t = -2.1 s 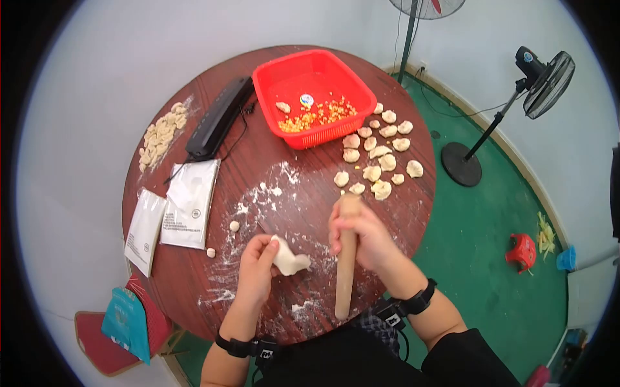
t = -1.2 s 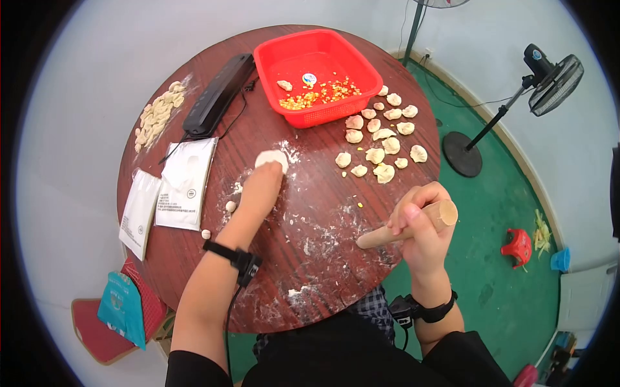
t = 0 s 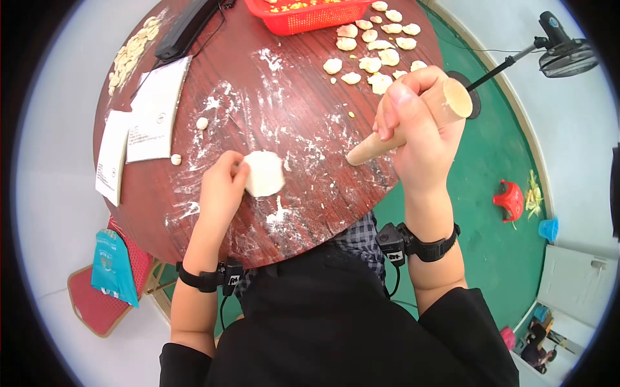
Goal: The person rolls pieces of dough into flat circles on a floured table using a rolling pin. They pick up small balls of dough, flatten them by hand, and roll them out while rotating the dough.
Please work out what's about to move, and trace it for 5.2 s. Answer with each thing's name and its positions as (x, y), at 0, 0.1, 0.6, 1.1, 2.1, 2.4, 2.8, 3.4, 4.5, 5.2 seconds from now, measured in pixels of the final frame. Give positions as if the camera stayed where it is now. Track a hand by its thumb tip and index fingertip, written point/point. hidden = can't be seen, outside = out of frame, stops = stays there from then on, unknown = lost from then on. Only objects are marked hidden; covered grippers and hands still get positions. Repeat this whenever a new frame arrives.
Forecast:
wooden rolling pin: (402, 134) (400, 134) (375, 121) (304, 121) (327, 116) (319, 119) (320, 120) (268, 174) (254, 180) (252, 159)
flat round dough wrapper: (263, 173) (235, 173) (227, 174) (219, 172) (250, 179) (258, 174) (257, 173) (235, 180) (227, 181) (227, 181)
left hand: (245, 166)/(243, 161) (225, 173)/(219, 160) (263, 203)/(242, 169) (226, 184)/(225, 180) (235, 149)/(247, 154) (241, 144)/(254, 147) (243, 149)/(255, 147) (239, 219)/(234, 197) (248, 229)/(234, 204) (233, 231)/(222, 211)
right hand: (388, 86)/(400, 98) (384, 88)/(397, 100) (339, 107)/(354, 111) (291, 141)/(307, 136) (312, 138)/(323, 132) (308, 141)/(320, 135) (308, 143)/(322, 137) (254, 186)/(258, 163) (224, 172)/(226, 132) (219, 138)/(224, 99)

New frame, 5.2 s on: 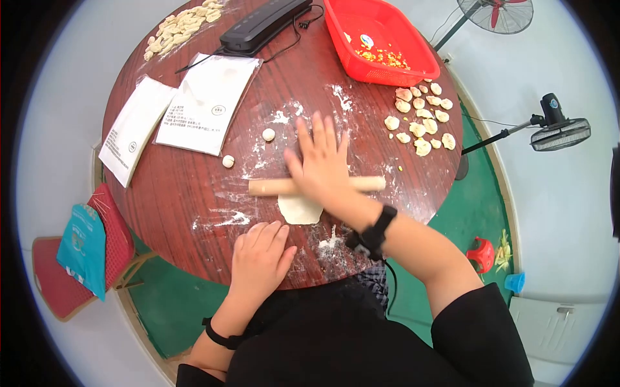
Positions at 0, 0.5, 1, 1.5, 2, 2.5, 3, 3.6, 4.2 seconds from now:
wooden rolling pin: (318, 186) (316, 184) (319, 218) (393, 171) (441, 192) (439, 188) (338, 190) (342, 190) (335, 198)
flat round dough wrapper: (300, 204) (300, 204) (300, 204) (301, 206) (303, 206) (328, 183) (310, 191) stops
left hand: (291, 250)/(285, 228) (239, 219)/(231, 208) (233, 218)/(226, 208) (293, 194)/(279, 181) (291, 196)/(285, 192) (326, 213)/(335, 198) (318, 235)/(313, 208) (284, 231)/(277, 211) (272, 236)/(265, 217)
right hand: (290, 156)/(305, 121) (282, 159)/(295, 124) (290, 231)/(282, 208) (376, 180)/(386, 158) (431, 171)/(439, 169) (427, 167)/(433, 165) (315, 190)/(321, 169) (306, 182)/(307, 148) (301, 189)/(304, 153)

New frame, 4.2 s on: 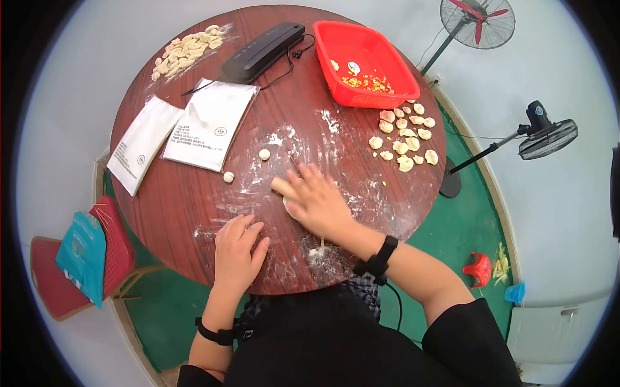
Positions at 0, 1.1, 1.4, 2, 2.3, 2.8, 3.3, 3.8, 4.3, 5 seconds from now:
wooden rolling pin: (323, 210) (324, 200) (319, 201) (303, 217) (309, 214) (299, 218) (367, 181) (393, 194) (393, 196) (389, 198)
flat round dough wrapper: (290, 203) (290, 203) (290, 203) (290, 203) (290, 203) (290, 203) (306, 199) (305, 202) (314, 181) (301, 201)
left hand: (265, 242)/(259, 225) (269, 240)/(264, 224) (266, 241)/(261, 226) (257, 246)/(252, 232) (253, 247)/(247, 232) (261, 237)/(255, 225) (294, 196)/(290, 184) (301, 190)/(294, 182) (309, 167)/(307, 164) (312, 241)/(310, 209)
right hand: (292, 202)/(295, 170) (308, 179)/(322, 151) (301, 184)/(310, 155) (277, 208)/(282, 174) (296, 190)/(311, 158) (303, 236)/(313, 223) (367, 199)/(367, 188) (390, 198)/(389, 186) (390, 199)/(390, 188) (387, 201)/(386, 191)

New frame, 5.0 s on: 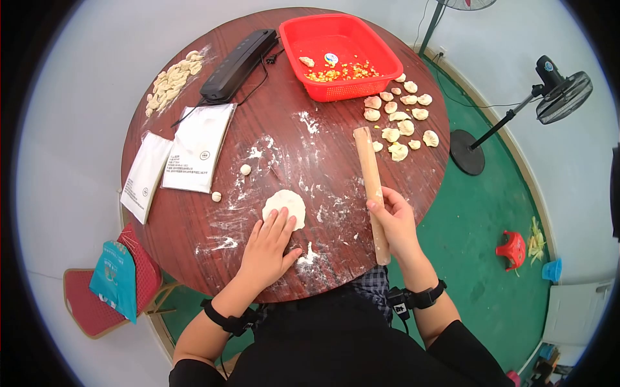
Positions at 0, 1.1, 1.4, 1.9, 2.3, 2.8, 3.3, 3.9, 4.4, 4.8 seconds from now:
wooden rolling pin: (373, 196) (325, 224) (326, 214) (315, 238) (310, 242) (306, 246) (304, 231) (304, 246) (366, 193) (401, 194)
flat round dough wrapper: (285, 210) (276, 221) (276, 221) (276, 221) (276, 221) (276, 221) (276, 221) (276, 221) (274, 229) (297, 220)
left hand: (298, 250)/(292, 218) (289, 262)/(280, 241) (288, 261)/(281, 241) (281, 267)/(274, 246) (246, 255)/(238, 240) (219, 250)/(211, 237) (222, 253)/(214, 240) (233, 248)/(226, 236) (268, 217)/(263, 203) (288, 212)/(285, 211)
right hand: (368, 201)/(371, 188) (315, 237)/(310, 212) (284, 198)/(293, 169) (269, 246)/(266, 213) (266, 258)/(264, 223) (266, 280)/(255, 242) (259, 248)/(259, 208) (284, 258)/(281, 238) (350, 208)/(366, 186) (388, 197)/(408, 178)

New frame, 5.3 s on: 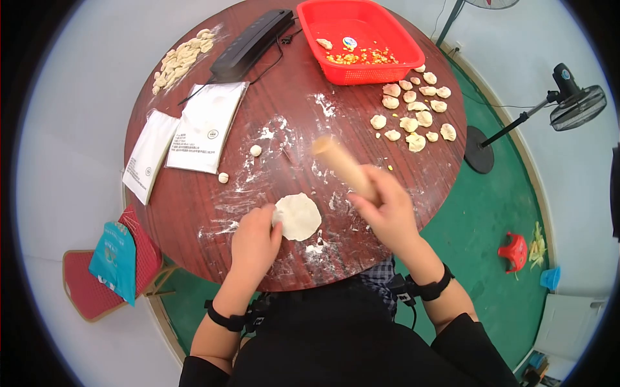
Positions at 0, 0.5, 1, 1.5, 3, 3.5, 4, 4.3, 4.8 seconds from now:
wooden rolling pin: (355, 178) (324, 210) (320, 202) (317, 210) (427, 210) (414, 212) (420, 212) (425, 215) (424, 211)
flat round dough wrapper: (296, 217) (287, 220) (287, 220) (287, 220) (292, 218) (341, 131) (263, 88) (326, 130) (340, 151)
left hand: (279, 229)/(274, 211) (303, 262)/(297, 236) (241, 251)/(237, 253) (223, 248)/(222, 249) (284, 209)/(277, 203) (333, 127)/(325, 115) (271, 97)/(269, 88) (335, 146)/(336, 143) (339, 189)/(332, 160)
right hand: (352, 199)/(359, 173) (285, 189)/(291, 159) (282, 184)/(295, 147) (280, 195)/(290, 156) (404, 191)/(412, 194) (379, 201)/(391, 201) (389, 198)/(399, 200) (394, 200)/(403, 201) (394, 196)/(403, 197)

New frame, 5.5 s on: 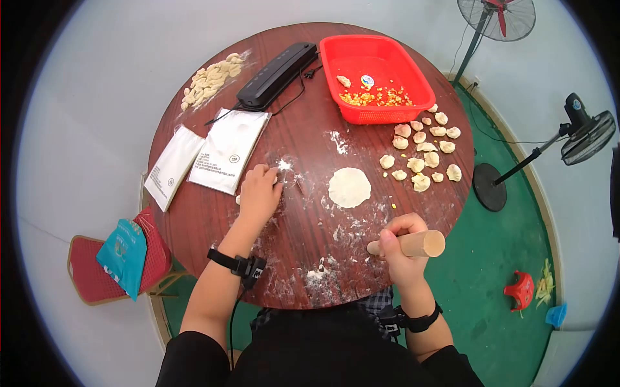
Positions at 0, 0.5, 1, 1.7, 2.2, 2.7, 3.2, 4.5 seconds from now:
wooden rolling pin: (403, 246) (368, 211) (310, 236) (298, 237) (297, 243) (303, 230) (300, 235) (291, 232)
small dough ball: (274, 179) (297, 235) hidden hidden hidden (289, 244) (284, 248) hidden
left hand: (281, 184)/(277, 173) (295, 242)/(293, 230) (242, 224)/(238, 209) (250, 235)/(245, 220) (261, 251)/(258, 236) (293, 277)/(288, 251) (294, 281)/(290, 261) (198, 253)/(197, 247)
right hand: (376, 234)/(385, 234) (348, 219)/(356, 214) (293, 245)/(300, 229) (284, 242)/(280, 216) (292, 249)/(298, 237) (302, 239)/(305, 227) (272, 216)/(284, 191) (264, 209)/(275, 181)

